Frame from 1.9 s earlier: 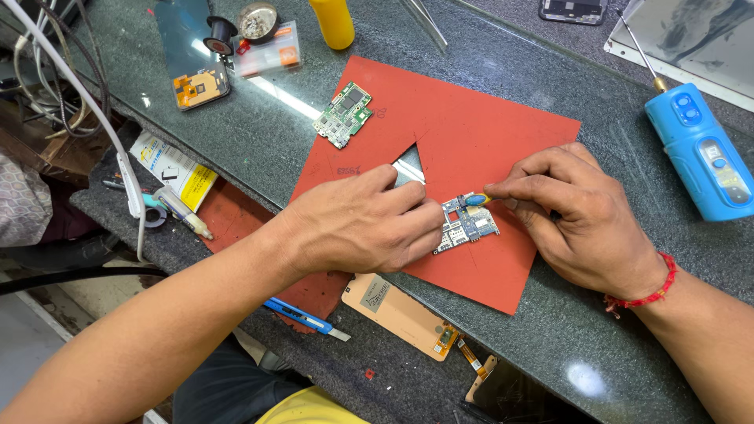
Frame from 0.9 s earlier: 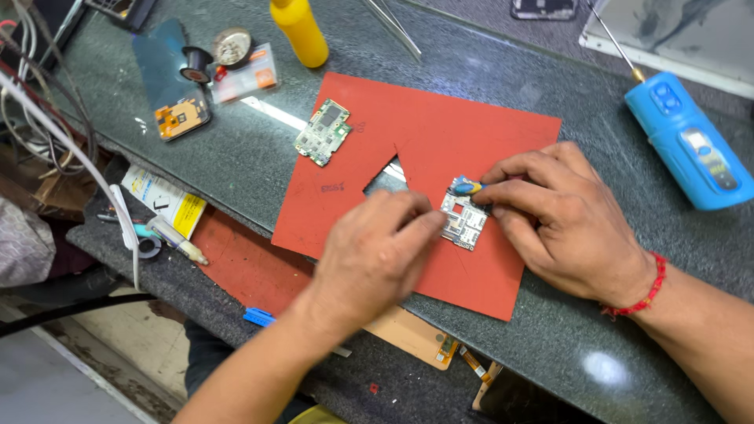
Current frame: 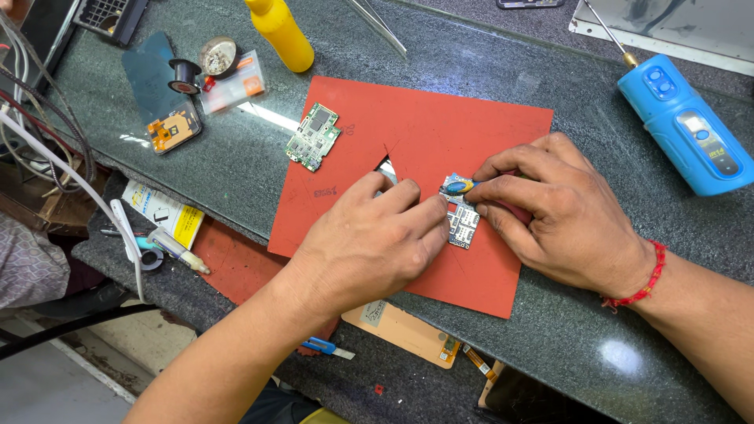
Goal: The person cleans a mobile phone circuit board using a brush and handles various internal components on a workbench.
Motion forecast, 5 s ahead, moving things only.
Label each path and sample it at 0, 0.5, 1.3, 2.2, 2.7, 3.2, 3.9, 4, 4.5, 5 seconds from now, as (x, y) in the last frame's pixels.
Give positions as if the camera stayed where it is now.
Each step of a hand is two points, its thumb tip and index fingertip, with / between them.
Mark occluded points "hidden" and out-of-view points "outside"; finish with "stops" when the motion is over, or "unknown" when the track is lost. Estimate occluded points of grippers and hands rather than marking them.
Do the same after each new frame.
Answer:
blue phone circuit board: (459, 212) (458, 213) (454, 212) (442, 219) (433, 244) (409, 256) (357, 277) (364, 270) (429, 258) (463, 221)
blue, yellow and green toothbrush: (469, 185) (468, 186) (465, 184) (466, 202) (453, 221) (451, 224) (498, 197) (499, 195) (513, 207) (483, 222)
left hand: (423, 237)/(424, 222) (425, 236)/(425, 224) (409, 261)/(437, 229) (451, 246)/(430, 181) (426, 271)/(415, 210) (416, 279)/(391, 219) (375, 314)/(354, 271) (381, 303)/(351, 256) (420, 266)/(412, 224) (439, 248)/(443, 201)
right hand: (488, 215)/(477, 198) (484, 215)/(473, 198) (484, 214)/(475, 198) (488, 212)/(468, 196) (483, 231)/(446, 218) (476, 226)/(451, 225) (501, 200)/(491, 191) (502, 201)/(495, 194) (522, 220)/(507, 213) (478, 232)/(454, 224)

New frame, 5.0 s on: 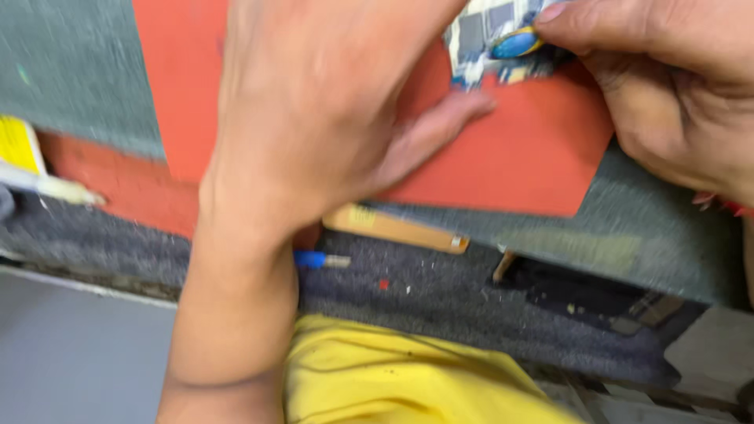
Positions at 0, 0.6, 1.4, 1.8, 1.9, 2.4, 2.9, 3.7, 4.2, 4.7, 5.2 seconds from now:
blue phone circuit board: (501, 38) outside outside outside outside outside (460, 27) (475, 38) outside (509, 8) (502, 6)
blue, yellow and green toothbrush: (533, 38) (459, 58) (537, 3) (513, 35) (556, 8) (499, 22) (464, 24) (469, 6) (475, 65) (470, 92) (482, 46)
left hand: (446, 108)/outside (455, 86)/outside (450, 81)/outside (455, 79)/outside (452, 79)/outside (454, 94)/outside (461, 104)/outside (466, 104)/outside (452, 107)/outside (425, 94)/outside (448, 110)/outside
right hand: (515, 63)/(474, 51) (515, 64)/(488, 38) (577, 32)/outside (576, 44)/outside (580, 50)/(566, 3) (562, 37)/(529, 14) (545, 1)/outside (519, 38)/(479, 4) (558, 54)/(527, 29) (544, 78)/(507, 57) (543, 68)/(499, 45)

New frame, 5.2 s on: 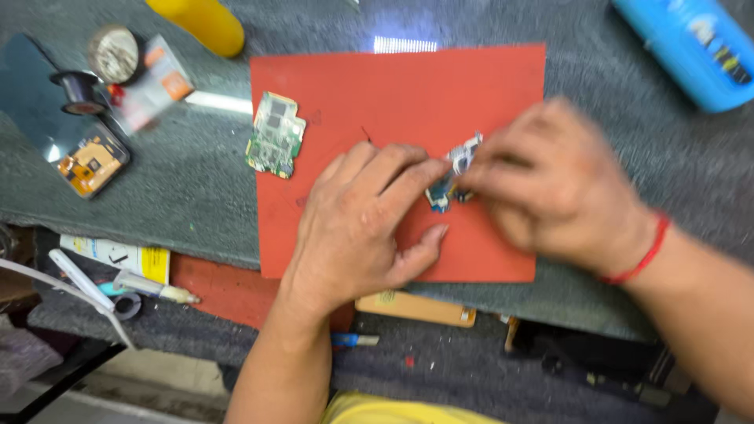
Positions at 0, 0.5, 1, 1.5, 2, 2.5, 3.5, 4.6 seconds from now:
blue phone circuit board: (455, 172) (456, 169) (455, 176) (461, 182) (464, 179) (457, 179) (457, 185) (455, 193)
blue, yellow and green toothbrush: (451, 186) (470, 180) (471, 183) (471, 173) (476, 199) (455, 180) (470, 153) (474, 185)
left hand: (435, 224)/(441, 159) (431, 217)/(441, 157) (444, 225)/(440, 164) (443, 223)/(443, 165) (444, 228)/(447, 172) (453, 224)/(435, 162) (446, 221)/(426, 169) (441, 224)/(434, 174)
right hand: (491, 195)/(459, 186) (507, 186)/(479, 183) (508, 182)/(480, 179) (517, 169)/(488, 170) (526, 173)/(504, 173) (504, 167)/(476, 159) (499, 154)/(479, 148) (513, 179)/(485, 177)

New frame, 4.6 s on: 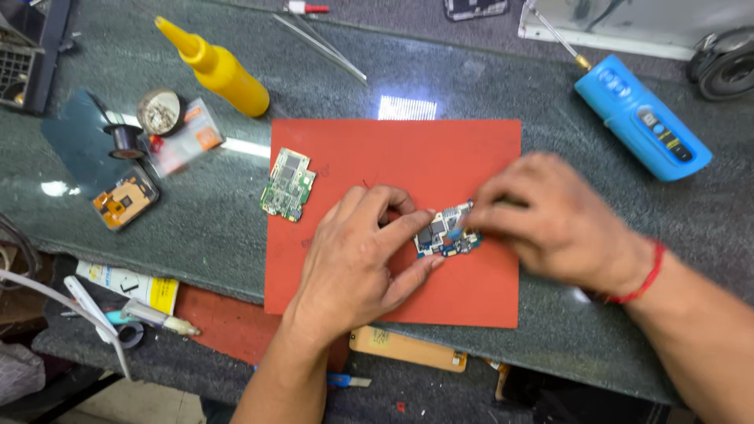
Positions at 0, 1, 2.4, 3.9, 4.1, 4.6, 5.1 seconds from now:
blue, yellow and green toothbrush: (464, 226) (449, 215) (467, 235) (483, 229) (481, 234) (478, 198) (477, 213)
right hand: (498, 222)/(473, 219) (485, 224)/(460, 216) (496, 239)/(475, 232) (511, 241)/(484, 238) (508, 248)/(481, 243) (503, 218)/(479, 214) (499, 228)/(472, 221)

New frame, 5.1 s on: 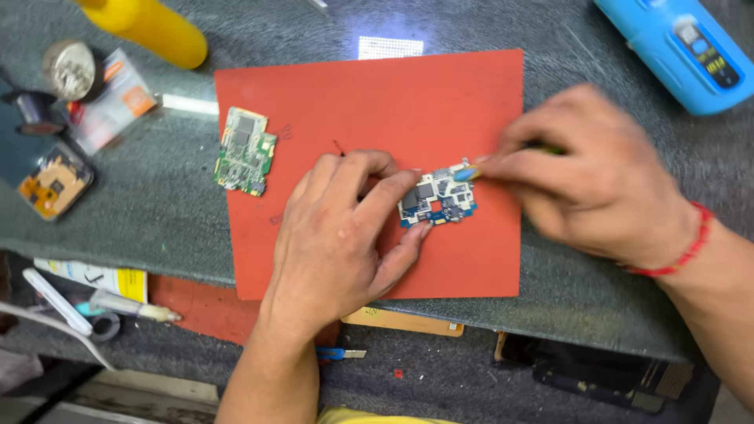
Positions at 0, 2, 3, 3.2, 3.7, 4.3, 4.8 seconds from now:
blue phone circuit board: (437, 197) hidden (457, 223) (451, 238) (445, 238) (443, 238) (440, 229)
blue, yellow and green toothbrush: (477, 171) (535, 192) (542, 179) (512, 196) (499, 206) (497, 219) (494, 203)
right hand: (503, 187)/(472, 181) (494, 219)/(493, 217) (540, 201)/(541, 203) (524, 218)/(505, 217) (529, 225)/(500, 228) (519, 235)/(494, 226) (511, 212)/(489, 211)

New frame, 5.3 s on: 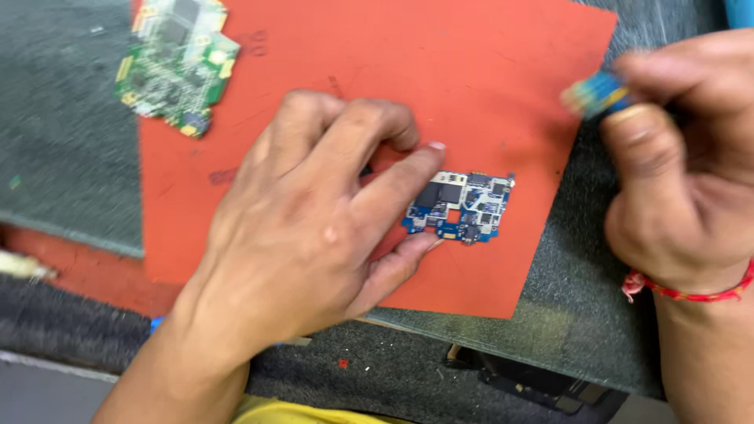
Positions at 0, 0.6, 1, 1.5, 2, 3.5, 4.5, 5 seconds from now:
blue phone circuit board: (461, 207) (448, 181) (464, 211) (482, 162) (453, 170) (487, 175) (483, 159) (485, 159)
blue, yellow and green toothbrush: (610, 92) (575, 194) (556, 184) (566, 183) (543, 193) (584, 159) (603, 126) (605, 129)
left hand: (419, 247)/(425, 164) (411, 194)/(420, 118) (453, 202)/(448, 99) (427, 193)/(418, 134) (396, 163)/(409, 140) (434, 261)/(443, 132) (446, 263)/(433, 144) (439, 256)/(432, 138)
right hand: (564, 152)/(571, 144) (515, 187)/(530, 137) (506, 190)/(487, 131) (512, 191)/(526, 105) (503, 209)/(518, 102) (552, 214)/(549, 97) (557, 171)/(555, 91) (553, 177)/(563, 94)

